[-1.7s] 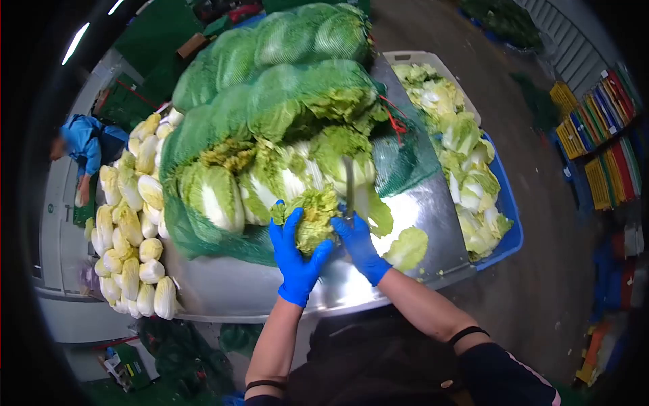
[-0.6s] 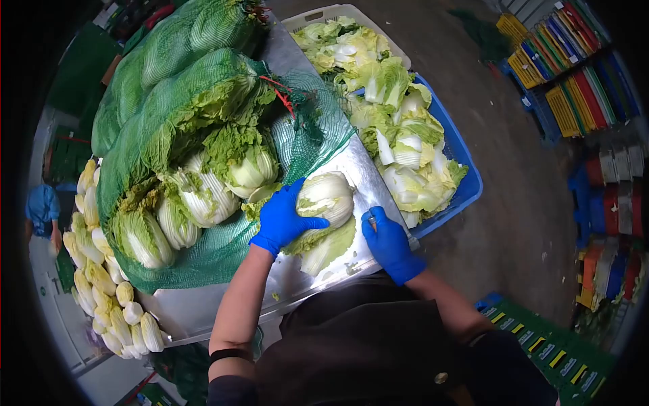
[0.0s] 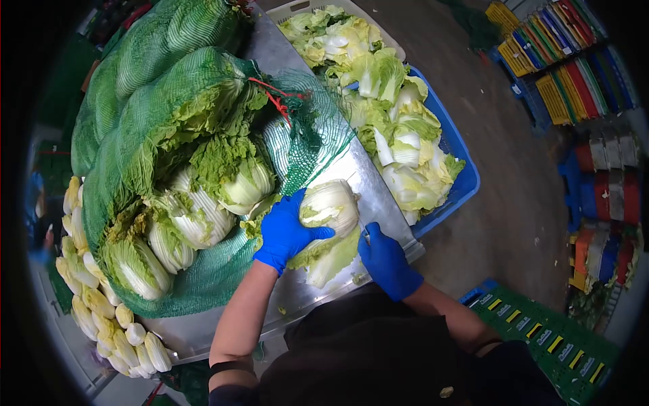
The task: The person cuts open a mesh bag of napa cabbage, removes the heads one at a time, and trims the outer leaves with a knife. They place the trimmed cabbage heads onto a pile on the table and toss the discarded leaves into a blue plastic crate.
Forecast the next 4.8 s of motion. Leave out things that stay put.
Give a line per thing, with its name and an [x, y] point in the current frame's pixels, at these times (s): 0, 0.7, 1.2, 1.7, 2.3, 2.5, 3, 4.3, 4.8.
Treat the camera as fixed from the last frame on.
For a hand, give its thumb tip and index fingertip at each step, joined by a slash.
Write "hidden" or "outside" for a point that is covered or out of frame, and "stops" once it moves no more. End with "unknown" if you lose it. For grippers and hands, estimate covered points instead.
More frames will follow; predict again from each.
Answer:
curved knife with wooden handle: [363, 229] [357, 218] [327, 222] [299, 227] [319, 248] [314, 237] [314, 217] [349, 216] [311, 260]
napa cabbage head: [322, 213] [321, 224] [281, 272] [288, 271] [277, 263] [277, 263] [278, 275] [239, 269] [255, 272]
bunch of outer cabbage leaves with stem end: hidden hidden [282, 258] [317, 274] stops
left hand: [332, 234]/[303, 191] [329, 258]/[293, 208] [281, 280]/[244, 247] [251, 274]/[240, 253] [281, 268]/[248, 235] [279, 266]/[247, 238] [250, 281]/[245, 243] [199, 289]/[204, 257] [248, 282]/[222, 248]
right hand: [362, 237]/[369, 231] [354, 230]/[357, 204] [335, 236]/[324, 209] [299, 265]/[303, 235] [300, 272]/[304, 226] [301, 263]/[305, 229] [313, 227]/[313, 215] [332, 246]/[338, 210] [289, 293]/[285, 240]

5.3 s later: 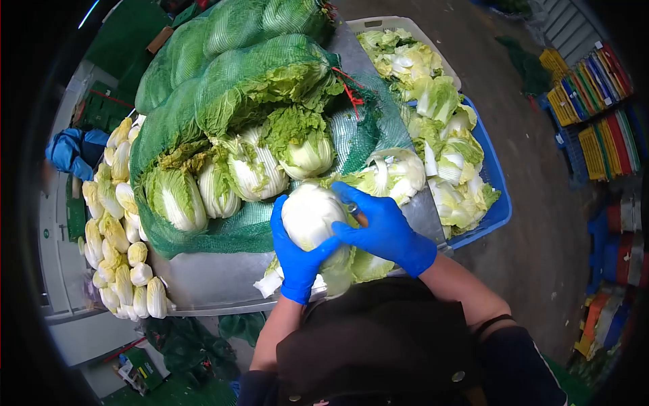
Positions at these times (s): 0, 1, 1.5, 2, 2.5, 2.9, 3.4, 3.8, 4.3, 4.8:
curved knife with wooden handle: [350, 208] [332, 180] [382, 160] [352, 220] [347, 230] [353, 163] [335, 249] [366, 210] [340, 206] [389, 186]
napa cabbage head: [314, 221] [315, 228] [327, 255] [310, 237] [314, 236] [330, 264] [326, 268] [326, 273] [290, 244] [271, 234]
left hand: [335, 239]/[282, 201] [277, 230]/[290, 200] [295, 249]/[313, 225] [286, 235]/[292, 208] [305, 236]/[296, 206] [323, 273]/[321, 225] [310, 284]/[326, 229] [313, 297]/[326, 237] [241, 267]/[276, 198] [229, 249]/[252, 207]
right hand: [341, 223]/[342, 182] [332, 233]/[333, 201] [387, 178]/[389, 164] [333, 234]/[334, 208] [333, 241]/[343, 197] [371, 186]/[371, 171] [367, 244]/[370, 237] [385, 225]/[388, 221] [340, 253]/[337, 223] [373, 229]/[373, 205]

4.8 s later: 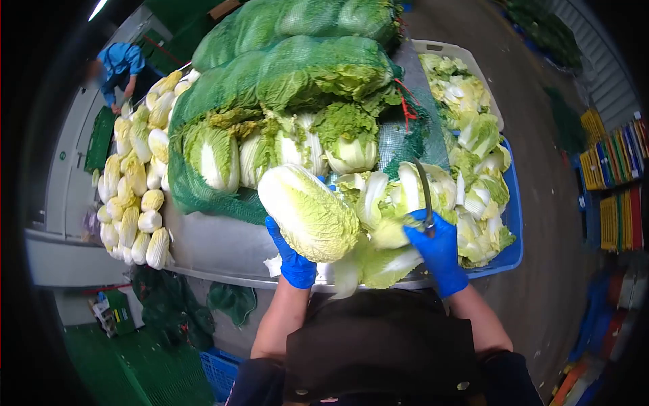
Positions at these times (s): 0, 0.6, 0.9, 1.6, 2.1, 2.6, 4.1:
curved knife with wooden handle: [427, 198] [346, 221] [426, 167] [355, 225] [322, 255] [341, 264] [440, 214]
napa cabbage head: [307, 213] [318, 238] [339, 261] [295, 238] [329, 271] [338, 279] [312, 243]
left hand: [263, 214]/[295, 183] [297, 238]/[303, 213] [298, 245]/[348, 225] [253, 249]/[287, 212] [299, 252]/[327, 241] [311, 259]/[339, 250] [279, 229]/[305, 215]
right hand: [403, 234]/[408, 213] [347, 253]/[348, 248] [409, 178]/[400, 178] [337, 274]/[339, 221] [348, 268]/[343, 222] [362, 276]/[359, 230] [415, 233]/[428, 216]

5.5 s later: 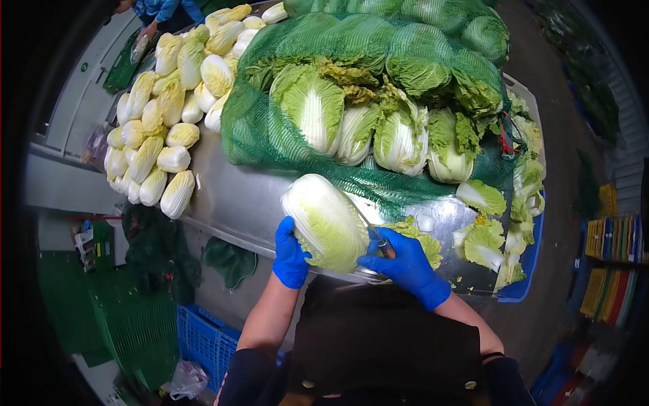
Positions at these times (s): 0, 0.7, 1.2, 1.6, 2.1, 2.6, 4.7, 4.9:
curved knife with wooden handle: [367, 223] [405, 206] [417, 216] [451, 203] [417, 211] [403, 196] hidden hidden
napa cabbage head: [324, 222] [347, 222] [381, 247] [392, 246] [363, 235] [184, 148] hidden [170, 78]
left hand: [289, 217]/[315, 198] [315, 211]/[337, 197] [370, 242]/[376, 211] [359, 221]/[402, 216] [325, 228]/[356, 215] [156, 154]/[171, 137] unknown
right hand: [371, 255]/[375, 232] [389, 252]/[395, 234] [421, 232]/[425, 208] [445, 229]/[453, 206] [396, 256]/[395, 230] [384, 229]/[383, 229] unknown

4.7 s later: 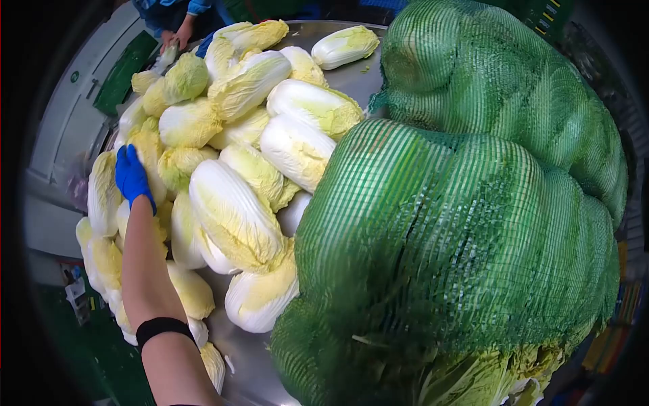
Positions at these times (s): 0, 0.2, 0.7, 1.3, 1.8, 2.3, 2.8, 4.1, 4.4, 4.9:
curved knife with wooden handle: hidden hidden hidden hidden [565, 356] [567, 360] hidden [542, 395] [544, 404] outside
napa cabbage head: [551, 349] [551, 349] [551, 349] [551, 349] [553, 347] [553, 370] outside [531, 405] outside outside

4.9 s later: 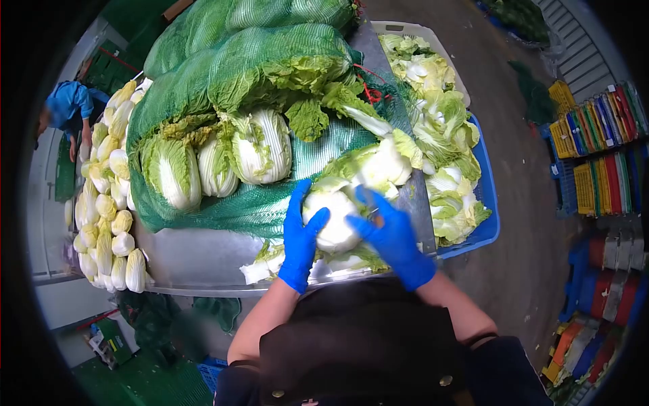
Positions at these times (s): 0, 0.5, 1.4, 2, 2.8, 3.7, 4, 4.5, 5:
curved knife with wooden handle: [373, 211] [360, 190] [349, 174] [346, 175] [411, 162] [392, 187] [387, 177] [350, 213] [363, 193]
napa cabbage head: [333, 216] [338, 223] [331, 220] [320, 214] [297, 203] [339, 255] [324, 254] [328, 241] [321, 246]
left hand: [328, 214]/[307, 185] [338, 204]/[333, 178] [347, 253]/[306, 192] [321, 247]/[291, 184] [245, 229]/[255, 180] [322, 250]/[335, 220] [316, 249]/[317, 206] [329, 244]/[302, 197] [290, 216]/[312, 205]
right hand: [358, 215]/[368, 193] [342, 232]/[359, 192] [338, 211]/[344, 195] [335, 213]/[342, 196] [369, 221]/[353, 184] [380, 209]/[393, 174] [398, 205]/[402, 186] [360, 239]/[364, 207] [352, 243]/[350, 224]

